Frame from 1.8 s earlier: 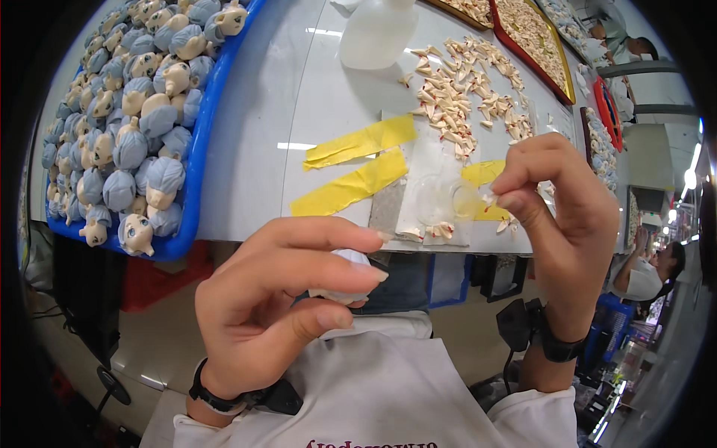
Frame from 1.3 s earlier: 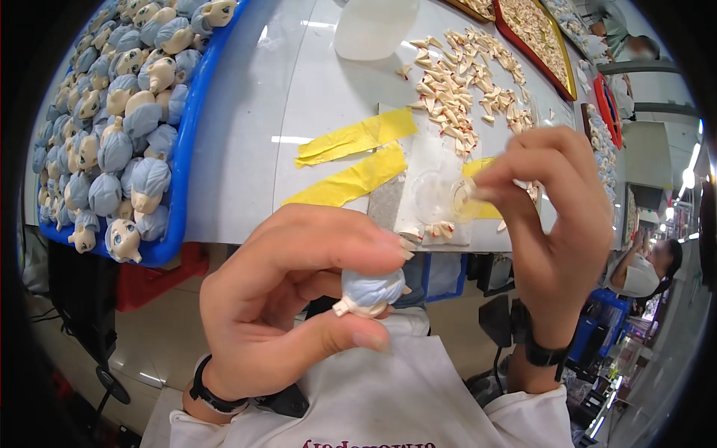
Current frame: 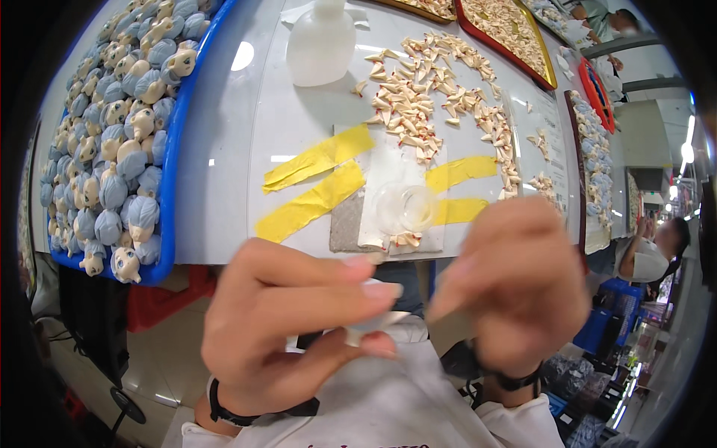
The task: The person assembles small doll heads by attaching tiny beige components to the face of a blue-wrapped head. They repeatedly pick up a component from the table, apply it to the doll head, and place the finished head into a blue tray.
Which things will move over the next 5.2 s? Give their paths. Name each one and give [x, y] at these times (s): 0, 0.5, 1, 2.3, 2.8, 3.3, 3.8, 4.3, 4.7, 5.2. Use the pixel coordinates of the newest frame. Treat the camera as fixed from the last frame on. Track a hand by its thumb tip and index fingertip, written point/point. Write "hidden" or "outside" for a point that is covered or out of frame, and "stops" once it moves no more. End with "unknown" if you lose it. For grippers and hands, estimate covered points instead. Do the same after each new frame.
blue-haired doll head: [367, 319] [286, 293] [274, 292] [276, 307] [279, 307] [278, 307] [286, 316] [298, 297] [317, 335] [328, 313]
beige pointed doll ear: [390, 319] [286, 305] [273, 300] [271, 316] [272, 312] [256, 306] [262, 313] [280, 327] [295, 337] [300, 316]
beige pointed doll ear: hidden [483, 115] [513, 110] [571, 230] [542, 253] [531, 269] [526, 260] [516, 224] [435, 198] [457, 251]
left hand: [378, 341]/[345, 288] [333, 331]/[281, 253] [314, 321]/[273, 254] [320, 348]/[273, 266] [321, 346]/[267, 262] [325, 357]/[266, 262] [333, 363]/[275, 298] [322, 373]/[282, 319] [342, 377]/[306, 314] [353, 379]/[313, 264]
right hand: [470, 259]/[481, 248] [504, 131]/[495, 108] [523, 117]/[517, 109] [579, 226]/[579, 220] [543, 253]/[548, 242] [527, 274]/[533, 265] [521, 272]/[541, 254] [502, 231]/[527, 217] [459, 208]/[465, 197] [441, 266]/[465, 253]

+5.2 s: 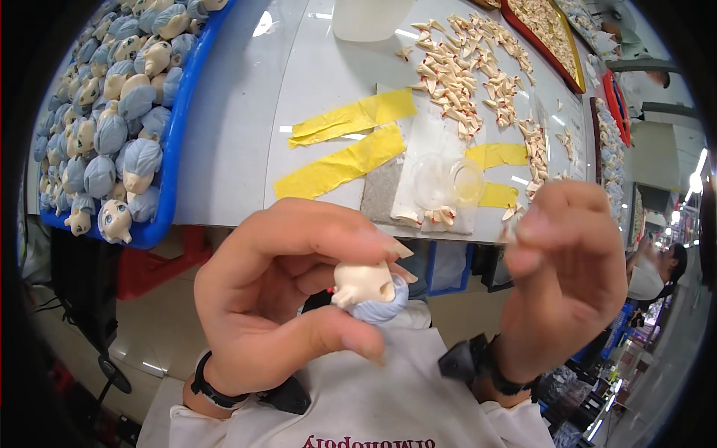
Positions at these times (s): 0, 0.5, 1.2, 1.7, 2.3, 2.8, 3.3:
blue-haired doll head: [370, 290] [379, 306] [590, 193] [619, 204] hidden hidden hidden
beige pointed doll ear: [335, 292] [346, 304] hidden hidden hidden hidden hidden
beige pointed doll ear: [510, 233] [398, 305] hidden hidden hidden hidden hidden
left hand: [399, 371]/[350, 231] [395, 373]/[358, 259] [311, 314]/[282, 239] unknown
right hand: [490, 248]/[517, 236] [407, 308]/[433, 305] [574, 216]/[584, 183] [613, 211]/[620, 197] [578, 190]/[583, 186] [603, 203]/[605, 195] [614, 213]/[620, 207]

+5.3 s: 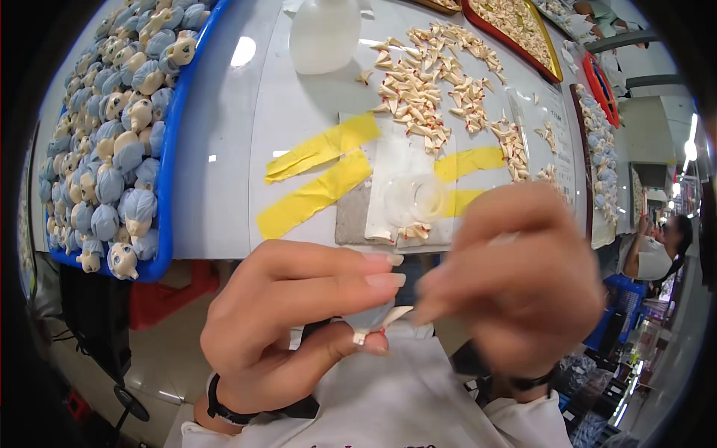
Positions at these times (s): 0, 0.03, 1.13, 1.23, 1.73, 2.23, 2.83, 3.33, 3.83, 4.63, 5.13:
blue-haired doll head: [370, 311] [367, 308] [332, 297] [334, 300] [367, 312] [347, 306] [330, 302] [330, 306] [318, 286] [340, 309] [356, 317]
beige pointed doll ear: [394, 317] [392, 313] [330, 320] [333, 323] [376, 327] [361, 316] [310, 314] [303, 313] [306, 315] [311, 318] [327, 326]
beige pointed doll ear: hidden hidden [489, 121] [496, 118] [518, 118] [522, 123] [572, 195] [567, 232] [477, 195] [449, 199] [382, 311]
left hand: [378, 339]/[364, 281] [377, 338]/[360, 276] [370, 343]/[331, 240] [372, 346]/[335, 250] [365, 316]/[369, 281] [357, 321]/[358, 275] [375, 339]/[321, 276] [377, 357]/[317, 269] [350, 340]/[322, 314] [391, 376]/[336, 260] [388, 391]/[342, 269]
right hand: [456, 262]/[471, 250] [476, 246]/[494, 225] [504, 128]/[498, 112] [508, 124]/[503, 111] [531, 118]/[526, 109] [534, 124]/[533, 112] [578, 193]/[579, 183] [565, 243]/[565, 214] [486, 200]/[503, 184] [469, 202]/[483, 195] [422, 299]/[412, 305]

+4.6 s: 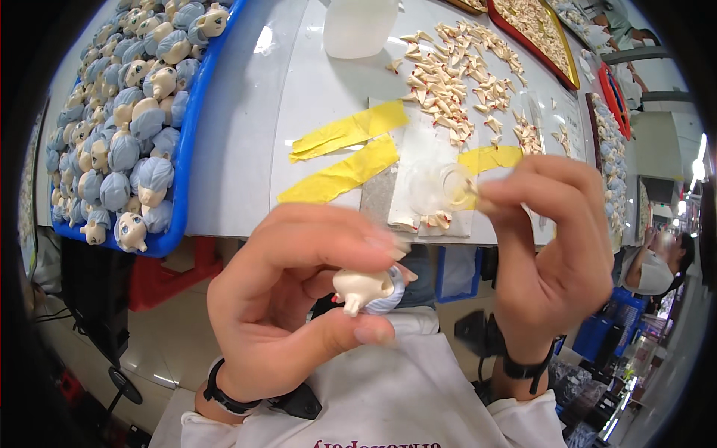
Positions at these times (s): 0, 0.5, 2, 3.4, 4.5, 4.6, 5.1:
blue-haired doll head: [369, 289] [382, 298] hidden hidden hidden hidden hidden
blue-haired doll head: hidden hidden hidden hidden [332, 276] [327, 278] [389, 308]
beige pointed doll ear: [337, 297] [352, 306] hidden hidden hidden hidden hidden
beige pointed doll ear: [473, 190] [403, 296] hidden hidden hidden hidden hidden
beige pointed doll ear: hidden hidden hidden [602, 190] [458, 180] [462, 179] [498, 320]
left hand: [417, 358]/[365, 240] [412, 375]/[368, 250] [83, 109]/[86, 61] unknown
right hand: [491, 195]/[506, 188] [441, 286]/[436, 290] [587, 177]/[589, 163] [609, 193]/[612, 188] [496, 175]/[492, 162] [497, 175]/[497, 165] [492, 330]/[518, 296]

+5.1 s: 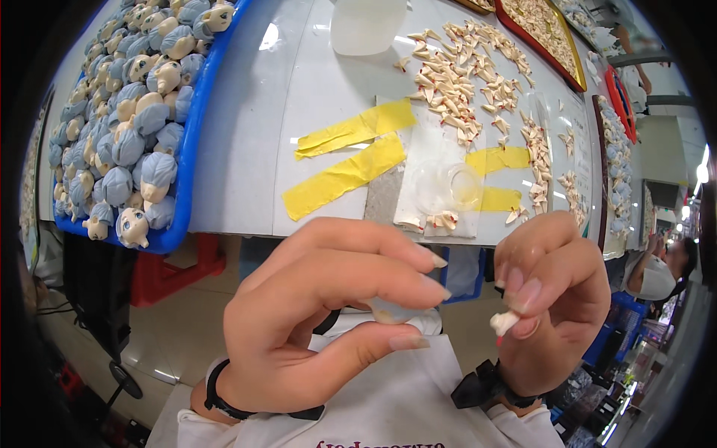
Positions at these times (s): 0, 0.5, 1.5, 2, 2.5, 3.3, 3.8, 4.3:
blue-haired doll head: [392, 310] [396, 317] [335, 297] [339, 296] [332, 289] [374, 320] [369, 309] [374, 306]
beige pointed doll ear: [503, 324] [429, 334] [374, 305] [364, 304] [324, 299] [336, 298] [345, 297] [360, 298]
beige pointed doll ear: hidden hidden [503, 150] [536, 133] [574, 239] [466, 195] [445, 301] [407, 296]
left hand: [415, 343]/[409, 284] [423, 355]/[413, 288] [386, 347]/[351, 262] [374, 331]/[355, 262] [386, 368]/[328, 223] [386, 372]/[382, 347] [424, 350]/[366, 244] [414, 347]/[372, 258]
right hand: [498, 335]/[524, 300] [428, 328]/[460, 320] [516, 151]/[519, 136] [551, 142]/[553, 134] [572, 251]/[580, 229] [496, 199]/[501, 189] [454, 314]/[478, 291] [420, 305]/[437, 298]

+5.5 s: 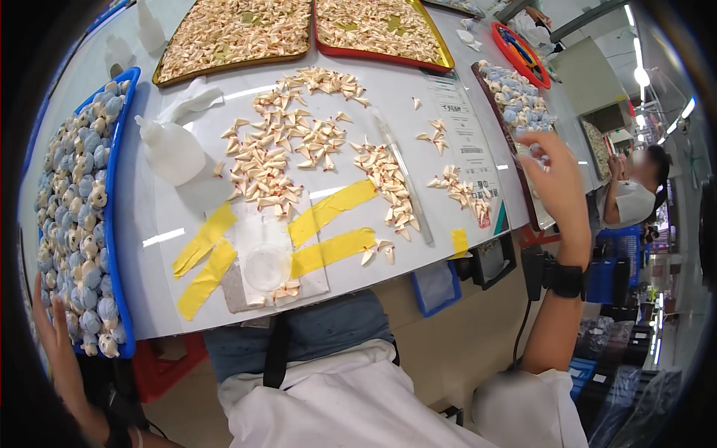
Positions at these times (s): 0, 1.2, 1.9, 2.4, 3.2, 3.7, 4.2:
blue-haired doll head: hidden [64, 279] [128, 362] [189, 359] [228, 371] [239, 363] [214, 358]
beige pointed doll ear: hidden [515, 151] [367, 197] [279, 260] [258, 385] [255, 372] [218, 367]
left hand: [52, 299]/[38, 277] [66, 277]/[65, 267] [111, 377]/[127, 329] [191, 375]/[192, 321] [252, 408]/[214, 351] [264, 387]/[229, 348] [240, 388]/[205, 331]
right hand: [526, 160]/[526, 140] [519, 149]/[519, 144] [376, 196]/[377, 178] [305, 247]/[289, 236] [259, 384]/[264, 370] [288, 339]/[266, 343] [348, 162]/[356, 156]

